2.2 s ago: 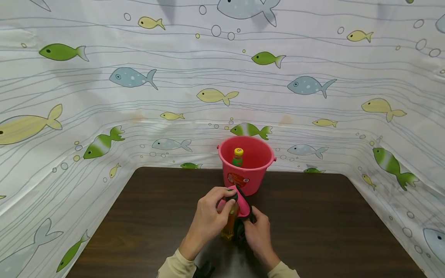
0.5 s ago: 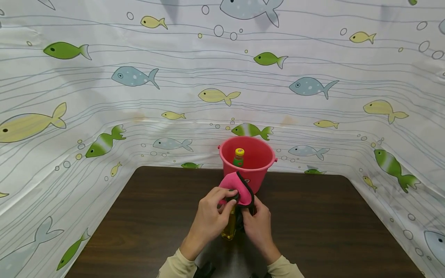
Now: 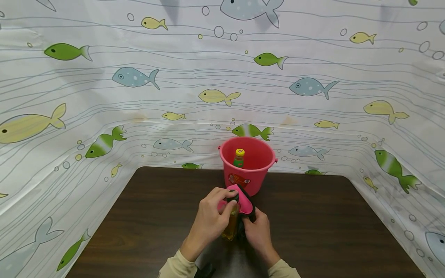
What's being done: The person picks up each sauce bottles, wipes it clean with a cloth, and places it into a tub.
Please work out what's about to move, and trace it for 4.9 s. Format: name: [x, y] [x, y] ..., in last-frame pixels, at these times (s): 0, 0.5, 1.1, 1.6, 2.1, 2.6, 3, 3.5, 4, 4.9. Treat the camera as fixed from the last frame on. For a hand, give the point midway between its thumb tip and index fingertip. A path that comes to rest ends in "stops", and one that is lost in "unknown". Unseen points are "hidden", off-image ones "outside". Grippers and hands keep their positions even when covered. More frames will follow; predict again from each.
pink and black cloth: [243, 206] [242, 215] [243, 213] [245, 203] [247, 195] [246, 197] [244, 197] [244, 197] [245, 200] [246, 213]
right hand: [237, 217] [238, 225] [238, 221] [239, 209] [244, 200] [244, 201] [239, 201] [238, 203] [241, 211] [241, 226]

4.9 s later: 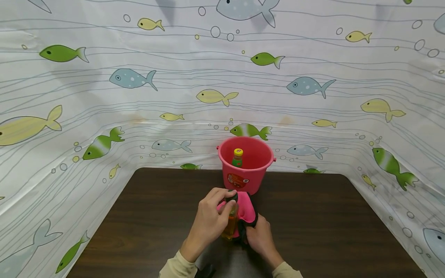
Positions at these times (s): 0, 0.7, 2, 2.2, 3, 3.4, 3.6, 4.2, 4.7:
pink and black cloth: [245, 213] [247, 206] [248, 199] [248, 200] [255, 200] [287, 202] [304, 205] [321, 219] [309, 228]
right hand: [240, 226] [242, 214] [240, 209] [240, 210] [253, 207] [289, 208] [307, 211] [329, 224] [302, 232]

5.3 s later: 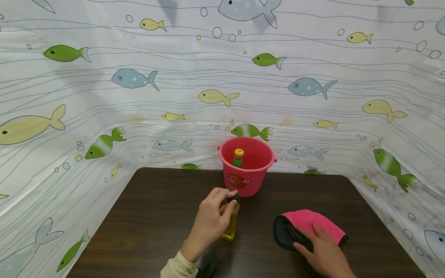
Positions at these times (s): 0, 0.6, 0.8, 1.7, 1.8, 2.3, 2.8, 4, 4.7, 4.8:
yellow oil bottle with dark cap: [231, 219] [231, 218] [231, 217] [232, 218] [232, 218] [232, 218] [232, 218] [231, 161] [232, 147] [233, 145]
left hand: [232, 200] [233, 200] [233, 200] [234, 200] [234, 200] [234, 200] [234, 201] [227, 135] [229, 118] [230, 116]
right hand: [291, 236] [293, 201] [290, 189] [256, 165] [254, 166] [255, 168] stops

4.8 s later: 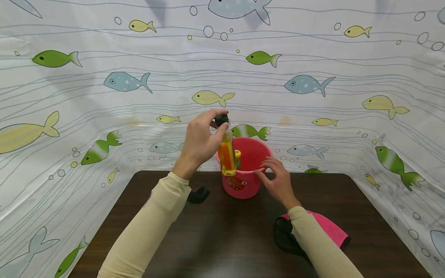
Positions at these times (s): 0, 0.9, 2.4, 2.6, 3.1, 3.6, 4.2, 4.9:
yellow oil bottle with dark cap: [226, 148] [235, 140] [226, 139] [226, 144] [227, 155] [228, 158] stops
left hand: [222, 117] [234, 110] [225, 114] [225, 120] [225, 137] [225, 142] [225, 140] [227, 131]

